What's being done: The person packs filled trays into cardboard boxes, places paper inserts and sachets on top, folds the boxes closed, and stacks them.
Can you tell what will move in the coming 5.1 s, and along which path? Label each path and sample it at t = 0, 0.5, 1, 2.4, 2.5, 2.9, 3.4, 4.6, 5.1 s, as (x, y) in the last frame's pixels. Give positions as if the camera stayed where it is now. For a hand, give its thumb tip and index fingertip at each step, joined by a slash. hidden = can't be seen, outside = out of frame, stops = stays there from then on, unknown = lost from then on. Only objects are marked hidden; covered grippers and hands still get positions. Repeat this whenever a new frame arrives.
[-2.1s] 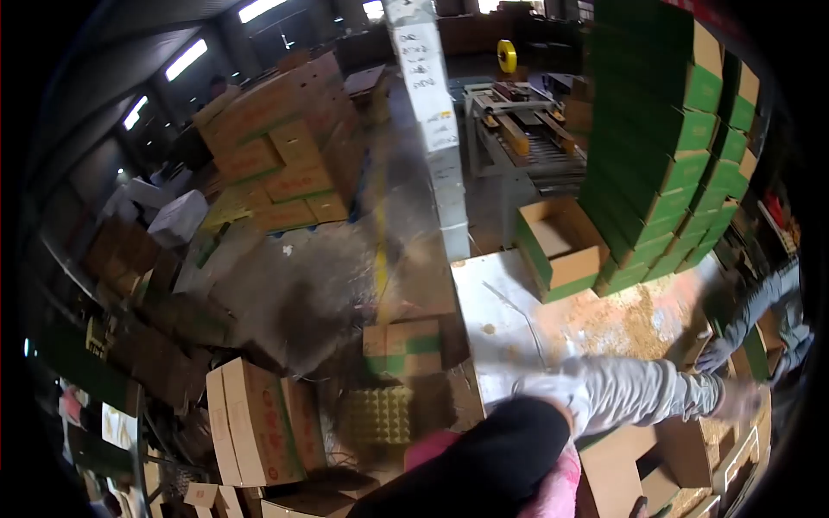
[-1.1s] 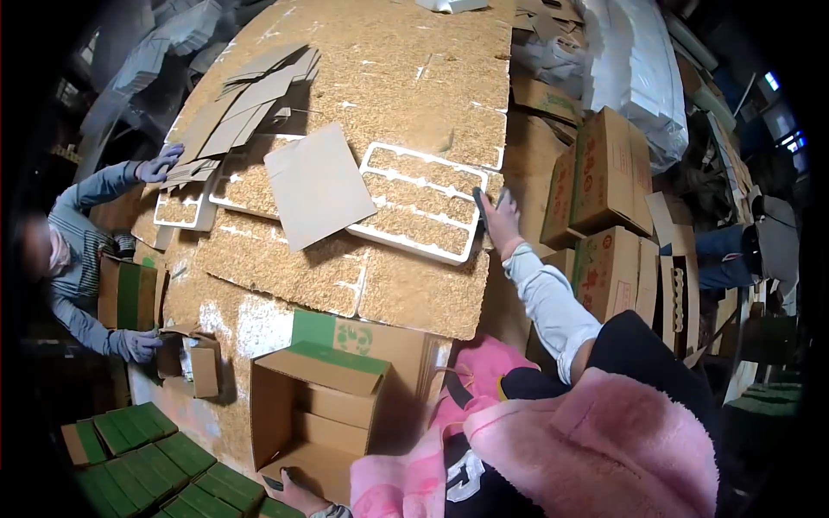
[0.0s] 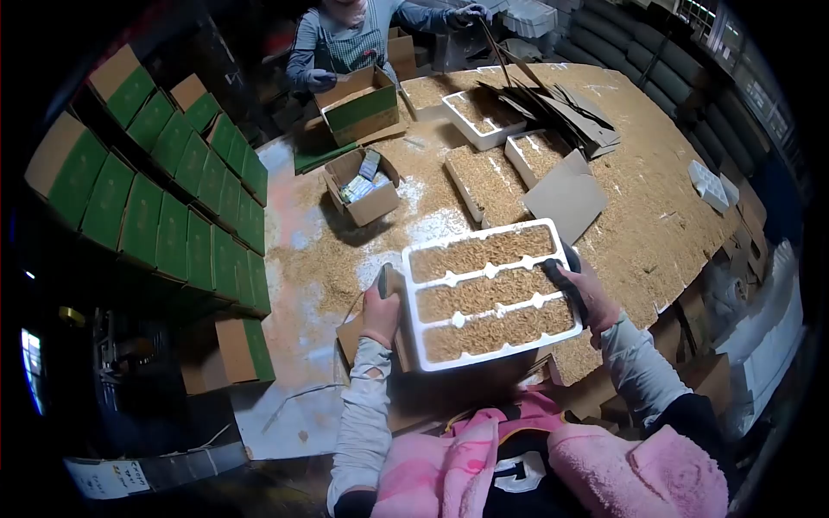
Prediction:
green and brown cardboard box: (447, 356) (484, 299) (484, 299) (484, 299) (484, 299) (484, 299) (484, 299) (233, 351) (209, 350)
white foam tray of husks: (490, 294) (483, 309) (483, 309) (483, 309) (483, 309) (483, 309) hidden hidden hidden
cardboard insert sheet: (566, 197) (566, 197) (566, 197) (574, 187) (567, 171) (587, 176) (474, 284) (227, 363) hidden
left hand: (405, 286)/(400, 267) (357, 276)/(318, 257) (381, 237)/(375, 221) (370, 177)/(354, 160) (377, 185)/(356, 168) (351, 148)/(345, 147) (392, 282)/(372, 256) (204, 389)/(188, 385) (270, 403)/(269, 399)
right hand: (552, 264)/(542, 248) (559, 252)/(553, 224) (594, 223)/(602, 209) (609, 186)/(609, 184) (606, 168)/(601, 169) (629, 172)/(620, 173) (495, 331)/(478, 314) (242, 346)/(244, 341) (303, 347)/(307, 316)

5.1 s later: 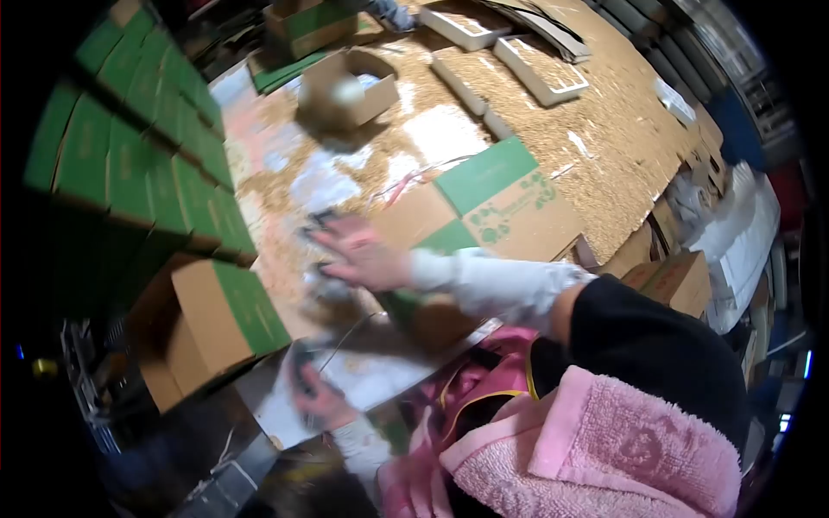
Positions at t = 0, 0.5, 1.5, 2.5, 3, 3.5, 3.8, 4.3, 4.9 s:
green and brown cardboard box: (473, 227) (493, 170) (510, 179) (525, 198) (493, 218) (541, 249) (528, 250) (534, 244) (533, 176)
white foam tray of husks: hidden (620, 182) (620, 182) (620, 182) (611, 203) (567, 99) (566, 149) (548, 145) (524, 199)
left hand: (306, 363)/(301, 359) (420, 292)/(380, 275) (494, 184)/(507, 160) (436, 221)/(409, 195) (439, 221)/(409, 194) (523, 155)/(500, 132) (474, 156)/(459, 133) (470, 151)/(452, 131) (363, 66)/(353, 66)
right hand: (334, 270)/(327, 229) (570, 200)/(547, 158) (603, 193)/(575, 164) (598, 182)/(603, 165) (643, 222)/(648, 220) (644, 120)/(619, 115) (623, 124)/(606, 126) (601, 111)/(599, 106) (563, 171)/(576, 161)

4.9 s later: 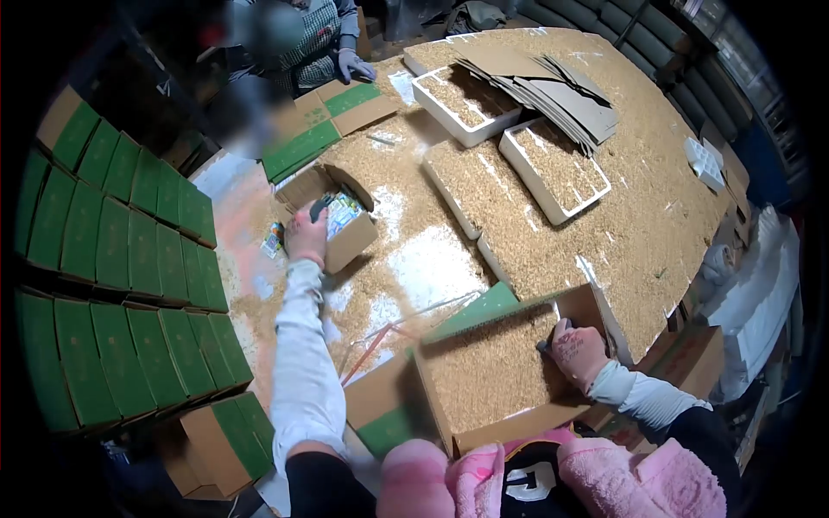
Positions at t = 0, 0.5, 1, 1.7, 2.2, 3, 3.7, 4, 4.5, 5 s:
green and brown cardboard box: (512, 369) (512, 369) (512, 369) (512, 369) (512, 369) (175, 456) (197, 471) stops
green and brown cardboard box: (395, 401) (395, 401) (395, 401) (395, 401) (395, 401) (395, 401) (452, 408) (471, 429) (535, 443) (513, 447)
cardboard insert sheet: hidden (584, 101) (578, 94) (633, 242) (541, 390) (158, 465) hidden hidden hidden hidden
small printed sachet: hidden hidden (290, 186) (547, 352) hidden hidden hidden hidden hidden hidden
left hand: (324, 214)/(316, 208) (300, 204)/(299, 202) (288, 201)/(276, 204) (487, 373)/(495, 345) (379, 401)/(377, 374) (201, 480)/(187, 477) (374, 447)/(350, 441) (371, 468)/(370, 460) (344, 485)/(338, 466) (350, 459)/(334, 434)
right hand: (549, 350)/(568, 337) (575, 136)/(582, 118) (564, 104)/(564, 98) (702, 253)/(697, 224) (617, 358)/(608, 339) (213, 480)/(209, 450) (449, 409)/(445, 374) (520, 421)/(496, 393) (564, 417)/(561, 414) (588, 443)/(588, 436)

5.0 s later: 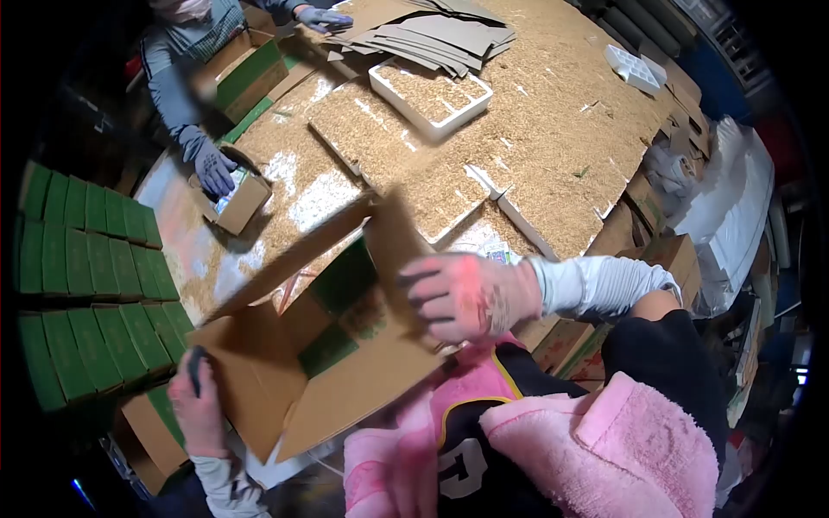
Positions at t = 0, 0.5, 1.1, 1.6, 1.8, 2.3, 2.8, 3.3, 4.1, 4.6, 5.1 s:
green and brown cardboard box: (324, 337) (336, 274) (347, 314) (347, 310) (347, 301) (345, 286) (336, 323) (363, 301) (349, 289) (347, 263) (345, 279)
white foam tray of husks: (431, 96) (431, 96) (431, 96) (431, 96) (431, 96) (420, 87) (321, 157) (368, 266) (355, 286) stops
cardboard insert sheet: hidden hidden hidden hidden hidden hidden hidden hidden (442, 49) (416, 57) (342, 58)
small printed sachet: (494, 250) (494, 250) (494, 250) (494, 250) (494, 250) (494, 250) (494, 250) (494, 250) (348, 219) (344, 287) (344, 287)
left hand: (218, 366)/(210, 348) (347, 277)/(350, 240) (306, 408)/(286, 386) (279, 361)/(253, 351) (278, 347)/(252, 340) (279, 339)/(255, 332) (275, 332)/(259, 317) (275, 299)/(268, 285) (268, 313)/(257, 301) (267, 311)/(256, 303) (268, 310)/(258, 296)
right hand: (442, 343)/(436, 333) (408, 308)/(387, 224) (386, 246)/(389, 241) (395, 190)/(391, 172) (382, 132)/(374, 125) (452, 82)/(488, 94) (407, 136)/(388, 134) (404, 240)/(399, 201) (399, 218)/(398, 206) (424, 92)/(427, 85) (382, 82)/(380, 73)

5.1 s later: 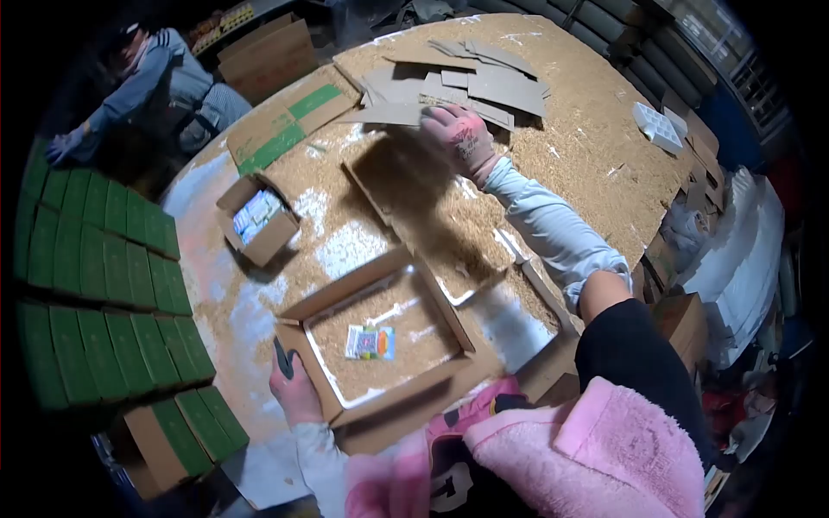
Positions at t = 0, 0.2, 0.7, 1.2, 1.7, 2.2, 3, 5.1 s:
green and brown cardboard box: (376, 339) (370, 361) (382, 348) (371, 337) (364, 346) (116, 461) (136, 455) (136, 455)
green and brown cardboard box: (427, 401) (427, 401) (427, 401) (427, 401) (427, 401) (427, 401) (368, 397) (361, 378)
cardboard insert sheet: (395, 117) (341, 345) (383, 356) (379, 344) (351, 355) (97, 452) hidden hidden
left hand: (295, 358)/(285, 341) (287, 362)/(281, 348) (265, 374)/(271, 356) (355, 368)/(360, 353) (335, 380)/(315, 363) (163, 501)/(156, 496) (295, 454)/(278, 441) (294, 413)/(268, 395)
right hand: (431, 147)/(430, 137) (432, 351)/(426, 347) (477, 306)/(466, 274) (475, 312)/(466, 294) (402, 340)/(413, 293) (138, 455)/(138, 429) (383, 407)/(370, 367) (438, 344)/(448, 327)

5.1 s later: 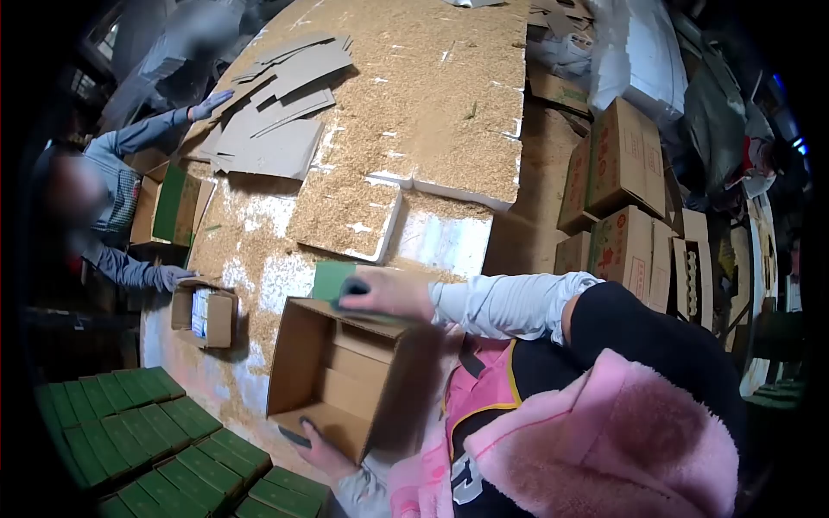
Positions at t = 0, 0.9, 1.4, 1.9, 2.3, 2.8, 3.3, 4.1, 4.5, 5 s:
green and brown cardboard box: (334, 373) (348, 362) (380, 347) (372, 300) (390, 302) (390, 302) (390, 302) (390, 302) (390, 302) (381, 359)
white foam tray of husks: (343, 218) (237, 243) (327, 317) (350, 322) (361, 313) (371, 313) (371, 313) (371, 313) (371, 313) hidden
cardboard insert sheet: (266, 145) (266, 145) (266, 145) (266, 145) (266, 145) (252, 141) (235, 190) (269, 272) (272, 226) (297, 293)
small printed sachet: hidden hidden hidden hidden hidden hidden (201, 313) (294, 302) (377, 290) hidden
left hand: (313, 437)/(286, 436) (306, 413)/(284, 405) (284, 372)/(275, 357) (310, 352)/(286, 346) (258, 352)/(256, 351) (180, 313)/(184, 323) (210, 310)/(203, 314) (319, 338)/(310, 320) (375, 320)/(362, 307) (298, 373)/(288, 364)
right hand: (350, 302)/(359, 283) (289, 197)/(286, 197) (346, 253)/(352, 242) (367, 291)/(363, 283) (377, 348)/(337, 339) (259, 168)/(250, 165) (243, 170)/(227, 163) (327, 244)/(304, 256) (328, 168)/(304, 155) (389, 276)/(369, 286)

